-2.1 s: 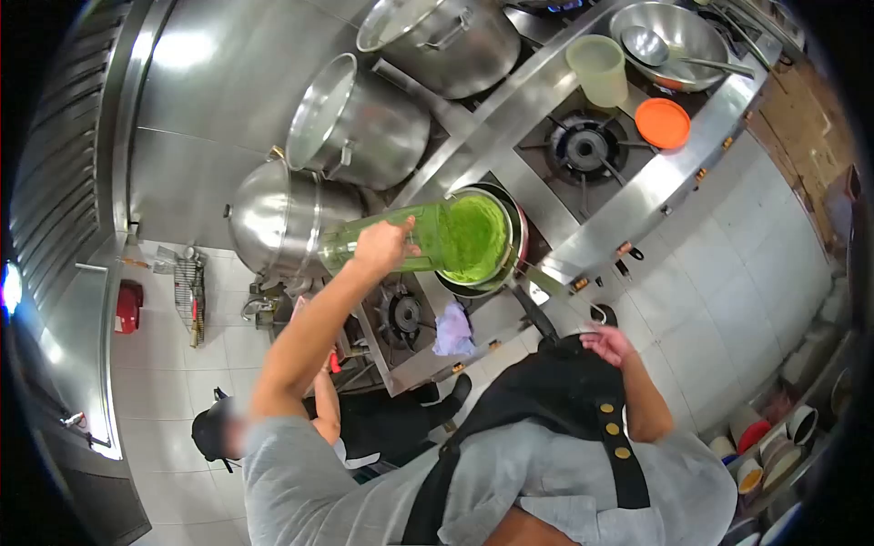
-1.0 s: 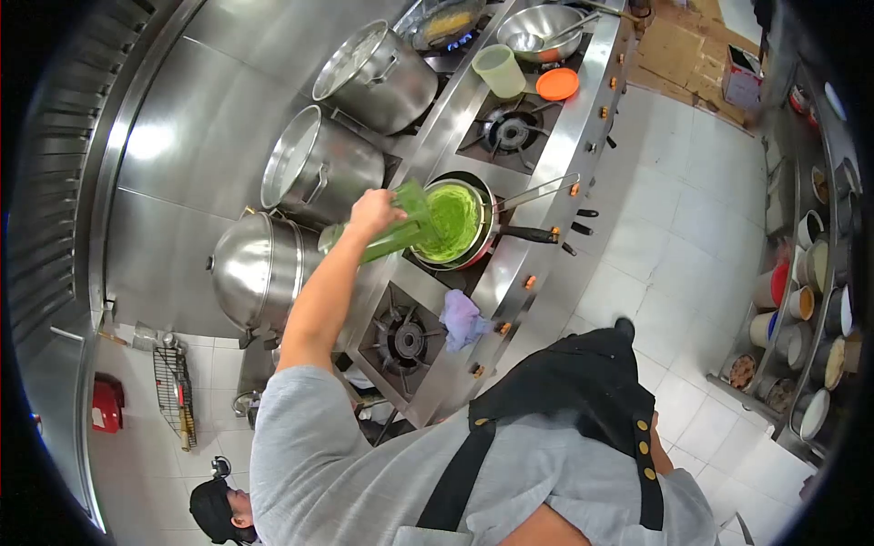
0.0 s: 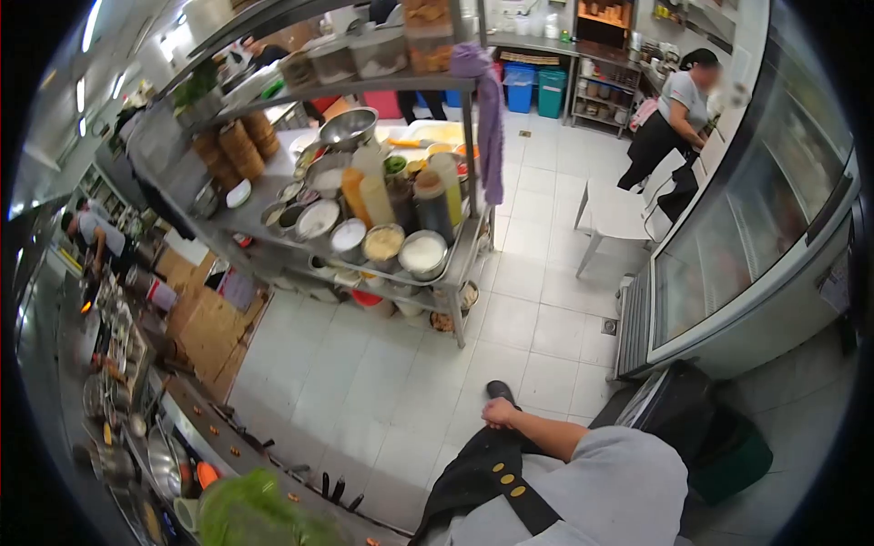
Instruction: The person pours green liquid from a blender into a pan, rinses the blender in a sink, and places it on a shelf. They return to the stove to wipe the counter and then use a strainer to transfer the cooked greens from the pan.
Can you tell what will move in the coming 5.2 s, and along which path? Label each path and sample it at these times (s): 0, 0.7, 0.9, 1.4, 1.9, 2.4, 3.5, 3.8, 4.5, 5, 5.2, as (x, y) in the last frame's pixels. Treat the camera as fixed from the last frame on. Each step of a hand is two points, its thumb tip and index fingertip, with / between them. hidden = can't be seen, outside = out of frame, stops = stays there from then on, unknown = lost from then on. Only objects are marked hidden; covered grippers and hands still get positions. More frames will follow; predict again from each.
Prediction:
clear blender jar: (259, 516) (583, 168) (571, 142) (518, 89) (434, 88) (377, 79) (317, 89) (310, 83) (307, 64) (310, 53) (310, 53)
clear plastic strip curtain: hidden hidden hidden hidden hidden (307, 57) (307, 57) (307, 57) (320, 42) hidden hidden
left hand: outside/(257, 545) (569, 165)/(566, 180) (555, 140)/(552, 153) (505, 93)/(508, 98) (437, 97)/(443, 97) (375, 83)/(379, 84) (314, 93)/(316, 93) (304, 86)/(306, 86) (300, 66)/(299, 67) (304, 55)/(304, 56) (305, 55)/(305, 56)
right hand: (483, 417)/(484, 418) (613, 235)/(612, 235) (621, 210)/(620, 210) (604, 200)/(606, 201) (492, 82)/(490, 82) (445, 107)/(448, 109) (378, 112)/(381, 114) (353, 103)/(356, 104) (313, 46)/(315, 47) (338, 21)/(340, 19) (349, 18)/(351, 16)

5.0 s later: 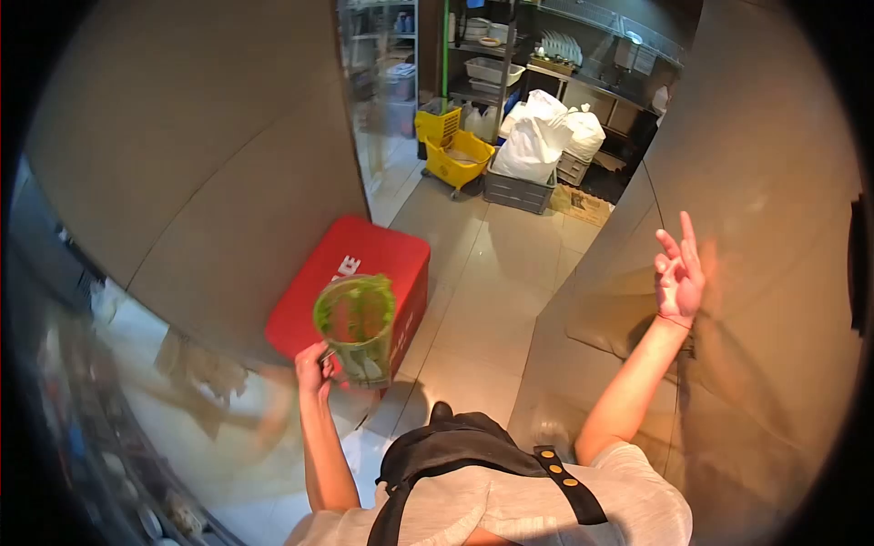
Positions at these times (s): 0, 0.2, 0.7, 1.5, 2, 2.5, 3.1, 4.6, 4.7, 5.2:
clear blender jar: (356, 328) (343, 264) (478, 151) (608, 120) (621, 102) (611, 74) (608, 64) (615, 69) (618, 72) (618, 96)
left hand: (322, 345)/(324, 356) (314, 283)/(319, 292) (462, 152)/(463, 156) (606, 121)/(609, 123) (617, 103)/(619, 105) (610, 77)/(612, 80) (612, 72)/(611, 74) (584, 79)/(581, 77) stops
right hand: (692, 246)/(687, 219) (683, 198)/(686, 186) (559, 229)/(559, 233) (610, 115)/(606, 120) (632, 112)/(630, 115) (642, 112)/(641, 113) (610, 65)/(610, 68) (623, 67)/(621, 68) (625, 70)/(623, 72) (620, 87)/(619, 91)

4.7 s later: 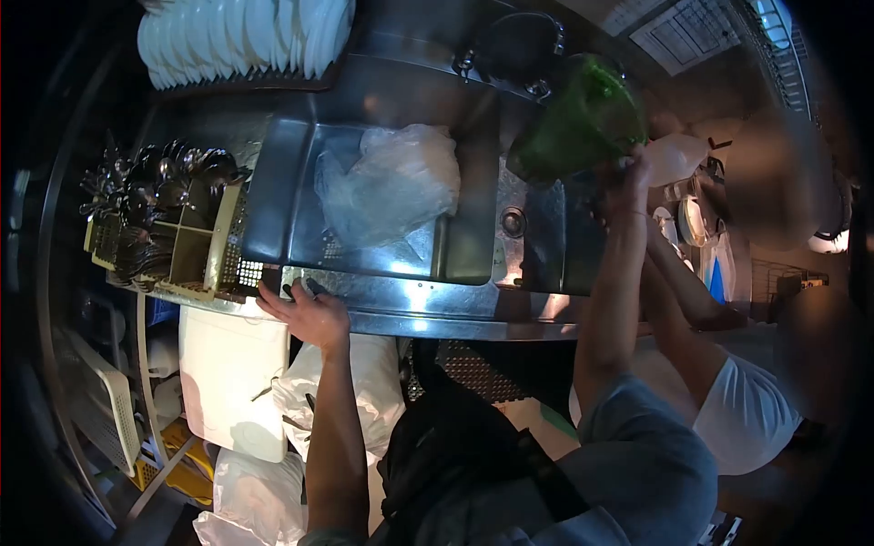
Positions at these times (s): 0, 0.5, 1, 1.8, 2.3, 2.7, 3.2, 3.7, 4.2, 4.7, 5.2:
clear blender jar: (576, 123) (538, 164) (519, 186) (547, 202) (526, 215) (544, 208) (523, 169) (528, 160) stops
right hand: (625, 139)/(611, 135) (559, 121)/(549, 130) (546, 168)/(540, 175) (563, 174)/(569, 179) (507, 174)/(519, 179) (542, 178)/(543, 174) (535, 174)/(538, 180) (540, 151)/(530, 156) (544, 152)/(541, 151) (548, 150)/(544, 152) (548, 139)/(541, 136)

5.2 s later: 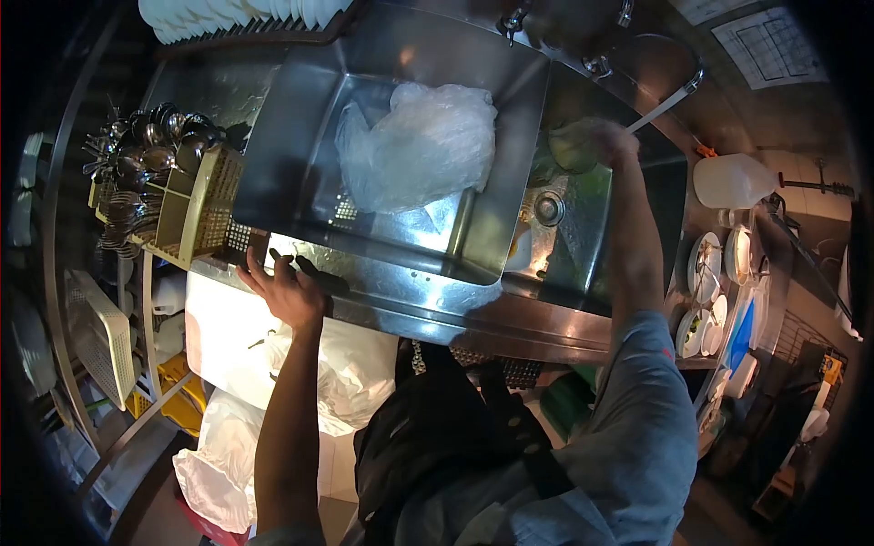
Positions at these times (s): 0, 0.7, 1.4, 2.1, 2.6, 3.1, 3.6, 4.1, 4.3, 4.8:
clear blender jar: (576, 145) (576, 135) (563, 143) (580, 211) hidden hidden hidden (225, 536) (221, 519) (171, 540)
left hand: (296, 272)/(289, 259) (296, 270)/(291, 259) (293, 273)/(288, 260) (292, 274)/(285, 260) (355, 445)/(359, 433) (417, 490)/(417, 485) (414, 507)/(414, 504) outside outside outside
right hand: (601, 126)/(593, 121) (599, 91)/(589, 74) (551, 158)/(548, 167) (573, 188)/(587, 184) (616, 204)/(619, 171) (360, 326)/(355, 289) (236, 475)/(222, 443) outside (211, 534)/(201, 529) outside

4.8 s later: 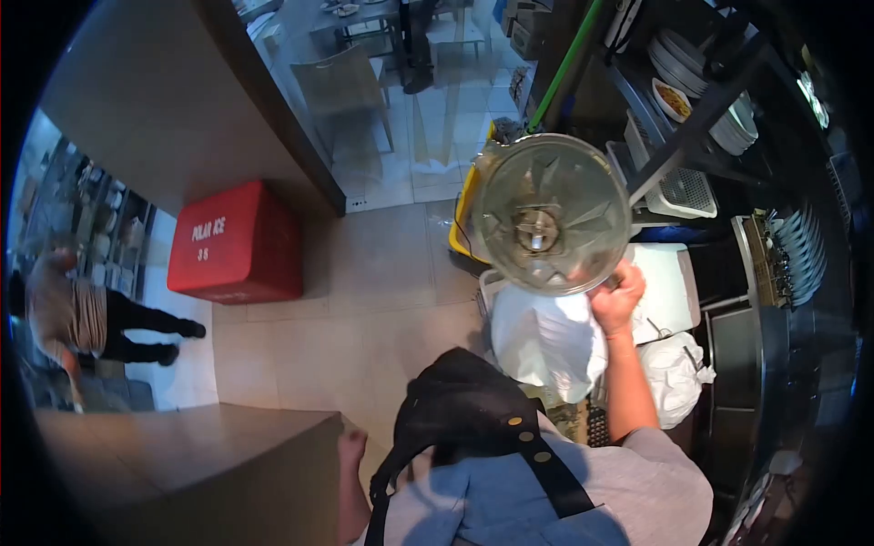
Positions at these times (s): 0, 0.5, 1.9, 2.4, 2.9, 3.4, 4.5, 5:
clear blender jar: (550, 216) (372, 75) outside outside (663, 9) hidden hidden hidden
clear plastic strip curtain: (403, 96) (403, 96) (403, 96) (403, 96) (403, 96) (403, 96) (295, 22) hidden
left hand: (367, 437)/(364, 438) (373, 87)/(371, 92) outside outside (660, 5)/(658, 8) unknown
right hand: (587, 273)/(604, 279) (362, 103)/(364, 100) outside outside outside unknown

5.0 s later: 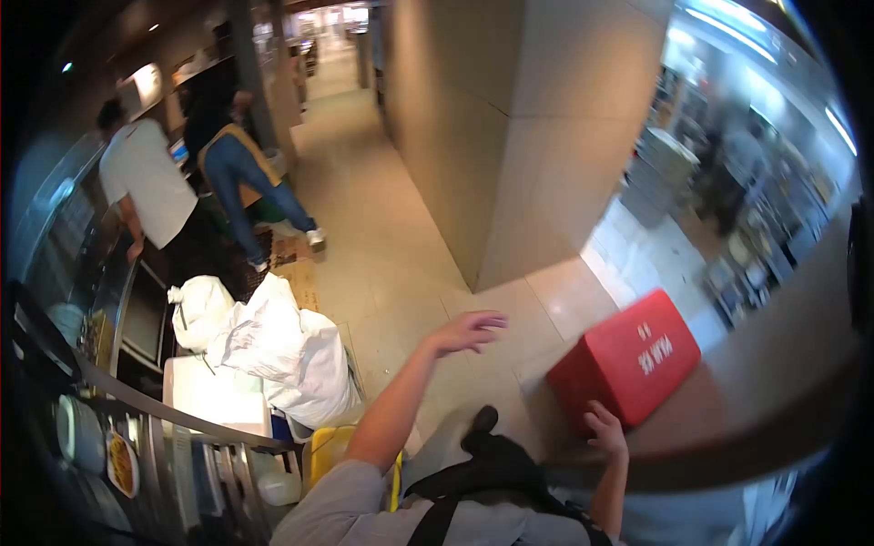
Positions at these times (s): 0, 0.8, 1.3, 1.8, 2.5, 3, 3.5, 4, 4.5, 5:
folded purple cloth: hidden hidden hidden (617, 102) (617, 102) (617, 102) (617, 102) (617, 102) (595, 95) (573, 73)
clear plastic strip curtain: hidden (680, 156) (680, 156) (690, 118) (728, 168) hidden hidden hidden hidden hidden
left hand: (496, 336)/(504, 319) (497, 264)/(491, 273) (639, 164)/(634, 150) (687, 169)/(681, 158) (660, 164)/(659, 166) (628, 156)/(622, 158) (614, 159)/(609, 163) (587, 113)/(582, 114) (575, 92)/(575, 96) (570, 72)/(572, 74)
right hand: (588, 420)/(595, 403) (605, 203)/(610, 196) (649, 169)/(653, 167) (668, 123)/(672, 121) (724, 128)/(733, 128) (695, 160)/(695, 161) (643, 99)/(638, 100) (615, 95)/(617, 97) (593, 92)/(594, 94) (562, 50)/(556, 50)

